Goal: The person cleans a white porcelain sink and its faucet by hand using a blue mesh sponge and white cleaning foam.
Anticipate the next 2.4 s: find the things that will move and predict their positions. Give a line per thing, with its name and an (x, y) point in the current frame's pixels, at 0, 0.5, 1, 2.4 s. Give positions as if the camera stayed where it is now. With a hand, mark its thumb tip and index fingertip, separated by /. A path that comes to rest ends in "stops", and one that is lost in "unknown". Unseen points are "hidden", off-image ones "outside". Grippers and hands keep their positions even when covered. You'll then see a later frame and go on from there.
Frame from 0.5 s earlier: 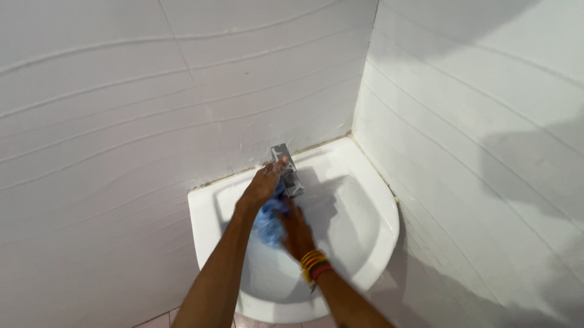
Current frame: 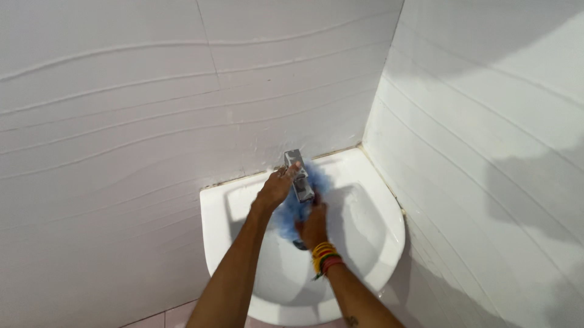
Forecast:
blue mesh sponge: (299, 206) (337, 185) (335, 195) (274, 239)
left hand: (299, 162)/(289, 168) (297, 164)/(284, 166) (278, 183)/(269, 185) (248, 251)/(249, 202)
right hand: (298, 215)/(320, 192) (330, 194)/(351, 179) (329, 207)/(353, 189) (280, 255)/(278, 231)

